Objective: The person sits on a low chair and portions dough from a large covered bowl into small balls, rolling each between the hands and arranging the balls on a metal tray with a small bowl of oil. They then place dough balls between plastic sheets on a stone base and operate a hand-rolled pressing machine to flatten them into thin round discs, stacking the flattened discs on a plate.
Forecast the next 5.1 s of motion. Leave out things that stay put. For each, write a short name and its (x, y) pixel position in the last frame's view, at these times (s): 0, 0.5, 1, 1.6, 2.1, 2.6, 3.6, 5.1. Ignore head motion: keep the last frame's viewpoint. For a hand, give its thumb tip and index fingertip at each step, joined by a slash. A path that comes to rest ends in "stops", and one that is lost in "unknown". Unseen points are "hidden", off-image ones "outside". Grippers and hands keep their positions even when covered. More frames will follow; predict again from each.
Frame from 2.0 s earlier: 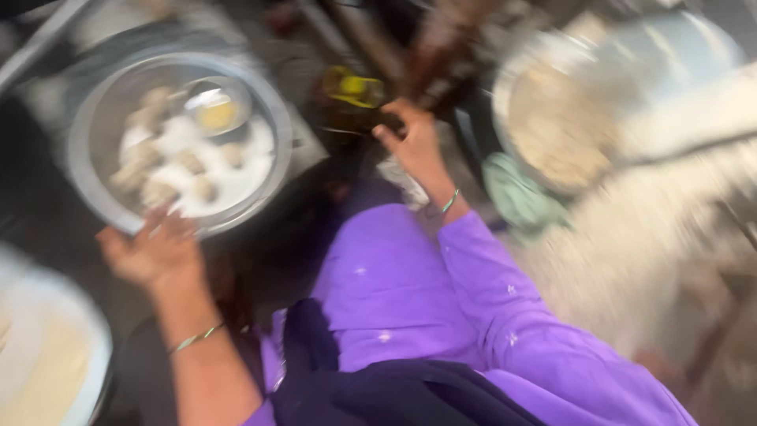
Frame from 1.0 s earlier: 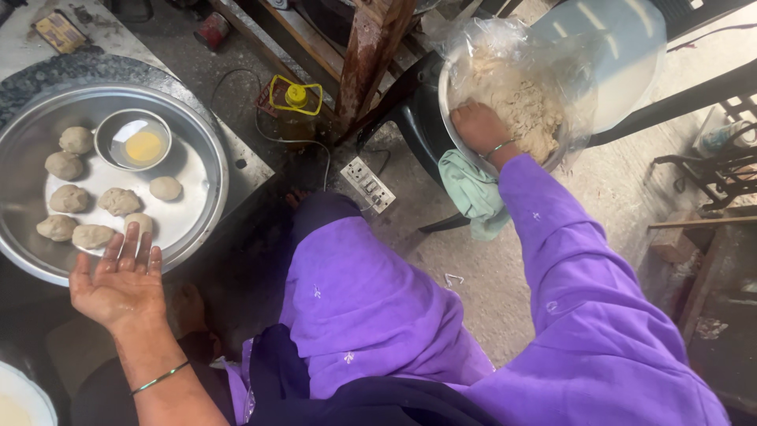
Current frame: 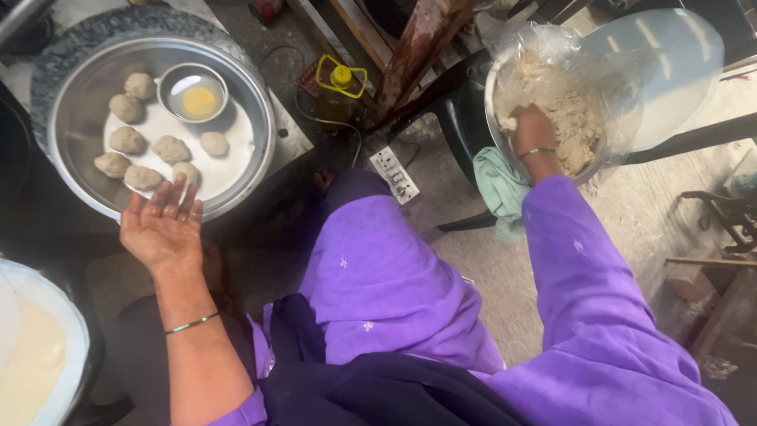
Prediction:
dough ball: (511, 122) (362, 112) (192, 150) (207, 186) (185, 186) (181, 186) (200, 192) (177, 192)
left hand: (131, 196)/(168, 183) (175, 181)/(208, 174) (184, 173)/(191, 164) (193, 177)/(178, 153) (184, 186)/(176, 155) (175, 171)/(192, 171) (227, 187)/(210, 176) (189, 192)/(182, 184)
right hand: (509, 129)/(510, 116) (388, 112)/(382, 94) (202, 148)/(194, 127) (221, 179)/(199, 164) (197, 186)/(177, 171) (205, 195)/(198, 183) (212, 186)/(196, 156) (235, 154)/(231, 152)

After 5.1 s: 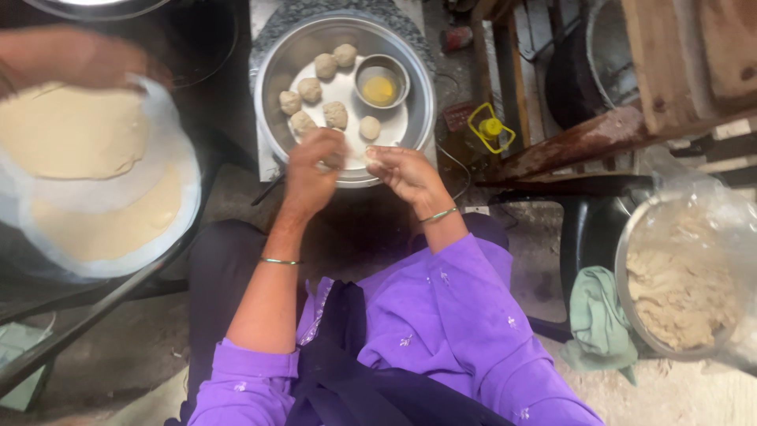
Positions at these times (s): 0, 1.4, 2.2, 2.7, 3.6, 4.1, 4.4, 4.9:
dough ball: (328, 156) hidden (310, 148) stops
dough ball: hidden hidden outside (413, 146) (365, 153) (368, 142) (341, 157) (337, 160)
left hand: (335, 161)/(336, 153) (337, 161)/(343, 152) (343, 161)/(347, 156) (355, 155)/(360, 151) (356, 154)/(366, 131) (357, 158)/(355, 131) (355, 146)/(359, 152) (328, 144)/(348, 151)
right hand: (380, 149)/(376, 146) (631, 276)/(644, 276) outside (452, 129)/(420, 123) (377, 160)/(372, 130) (376, 145)/(370, 126) (362, 168)/(356, 146) (356, 166)/(346, 150)

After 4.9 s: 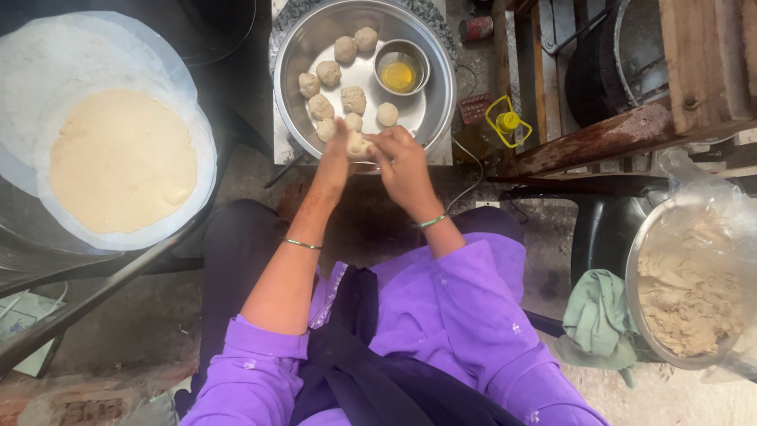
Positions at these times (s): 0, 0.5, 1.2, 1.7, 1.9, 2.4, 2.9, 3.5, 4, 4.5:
dough ball: (358, 144) (364, 149) (372, 159) (378, 158) (379, 155) (421, 164) (421, 164) (421, 164) hidden hidden
dough ball: hidden hidden hidden hidden hidden hidden hidden (664, 278) (498, 138) (363, 144)
left hand: (346, 128)/(366, 137) (376, 148)/(376, 147) (368, 137)/(366, 140) (372, 142)/(374, 142) (379, 156)/(374, 147) (340, 132)/(332, 114) (331, 134)/(334, 126) (341, 137)/(345, 132) (378, 145)/(384, 138) (356, 124)/(368, 126)
right hand: (374, 152)/(366, 135) (378, 161)/(381, 139) (369, 171)/(363, 136) (379, 154)/(381, 144) (398, 149)/(395, 143) (589, 234)/(600, 228) (633, 262)/(635, 251) (684, 262)/(679, 261) (531, 172)/(526, 150) (398, 122)/(396, 109)

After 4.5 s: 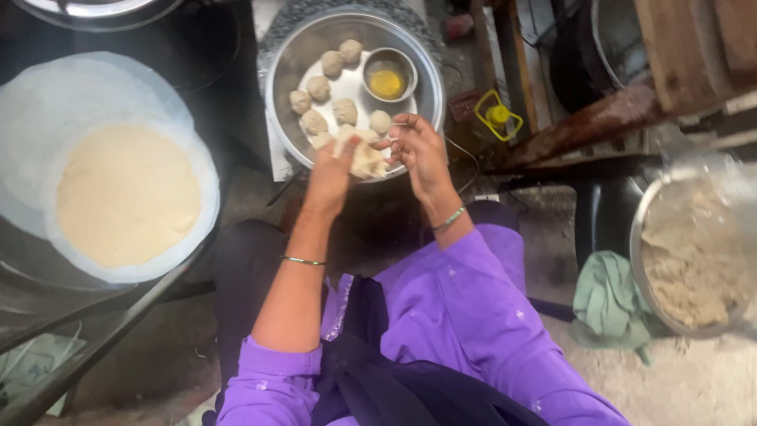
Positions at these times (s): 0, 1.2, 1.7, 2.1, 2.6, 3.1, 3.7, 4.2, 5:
dough ball: (361, 154) (379, 146) (381, 141) (346, 160) (354, 150) (356, 155) (364, 165) (358, 154) (392, 138)
left hand: (351, 135)/(363, 135) (375, 156)/(380, 132) (375, 149)/(376, 136) (332, 133)/(354, 143) (359, 136)/(358, 146) (374, 159)/(379, 161) (351, 138)/(372, 147) (374, 146)/(372, 146) (349, 134)/(353, 123)
right hand: (393, 129)/(389, 116) (386, 154)/(380, 135) (391, 139)/(386, 129) (360, 182)/(351, 154) (372, 163)/(381, 150) (375, 152)/(394, 142) (366, 178)/(363, 159) (381, 151)/(379, 144) (485, 116)/(477, 111)

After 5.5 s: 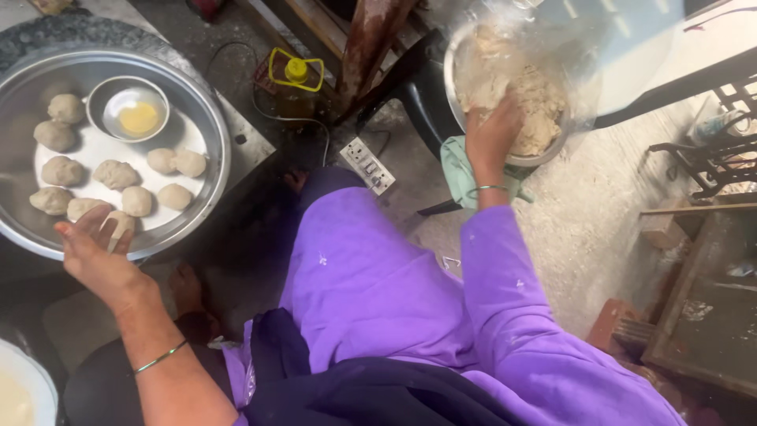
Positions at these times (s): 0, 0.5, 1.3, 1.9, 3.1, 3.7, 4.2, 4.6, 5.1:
round steel tray: (104, 156) (104, 156) (104, 156) (104, 156) (106, 148) (136, 150) (393, 117) (532, 89) (521, 77)
small steel oil bowl: (128, 109) (128, 109) (128, 109) (128, 109) (123, 99) (164, 98) (448, 73) (573, 69) (559, 57)
dough ball: (118, 225) (118, 225) (118, 225) (118, 225) (118, 225) (146, 220) (353, 187) (477, 130) (477, 120)
dough ball: (174, 196) (174, 196) (174, 196) (174, 196) (174, 196) (206, 193) (420, 187) (523, 147) (521, 132)
dough ball: (189, 163) (189, 163) (189, 163) (189, 163) (189, 163) (223, 159) (452, 160) (554, 135) (547, 119)
clear crinkled plastic cover: (538, 41) (538, 41) (533, 44) (510, 78) (442, 10) stops
left hand: (67, 224)/(98, 211) (78, 229)/(85, 221) (76, 247)/(74, 242) (94, 226)/(90, 223) (69, 238)/(54, 235) (110, 251)/(78, 236) (309, 200)/(297, 171) (456, 118)/(448, 105) (458, 63)/(453, 70)
right hand: (463, 105)/(490, 88) (523, 123)/(532, 119) (542, 75)/(540, 68) (488, 125)/(486, 117) (190, 104)/(196, 82) (230, 105)/(240, 75) (485, 121)/(507, 92) (593, 112)/(612, 98) (577, 88)/(596, 85)

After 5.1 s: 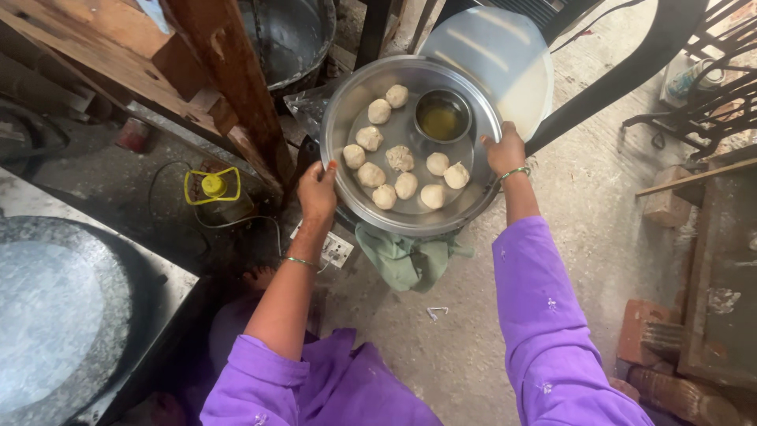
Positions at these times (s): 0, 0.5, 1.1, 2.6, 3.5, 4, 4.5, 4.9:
round translucent plastic sheet: (497, 59) (497, 59) (497, 59) (508, 62) (219, 208) outside outside outside
left hand: (336, 158)/(336, 163) (333, 161)/(338, 169) (127, 326)/(130, 308) (84, 403)/(97, 386) (152, 355)/(153, 345) outside outside outside
right hand: (480, 132)/(501, 123) (470, 133)/(491, 123) (544, 86)/(564, 65) (516, 83)/(517, 83) (330, 179)/(326, 182) (408, 113)/(418, 119) unknown

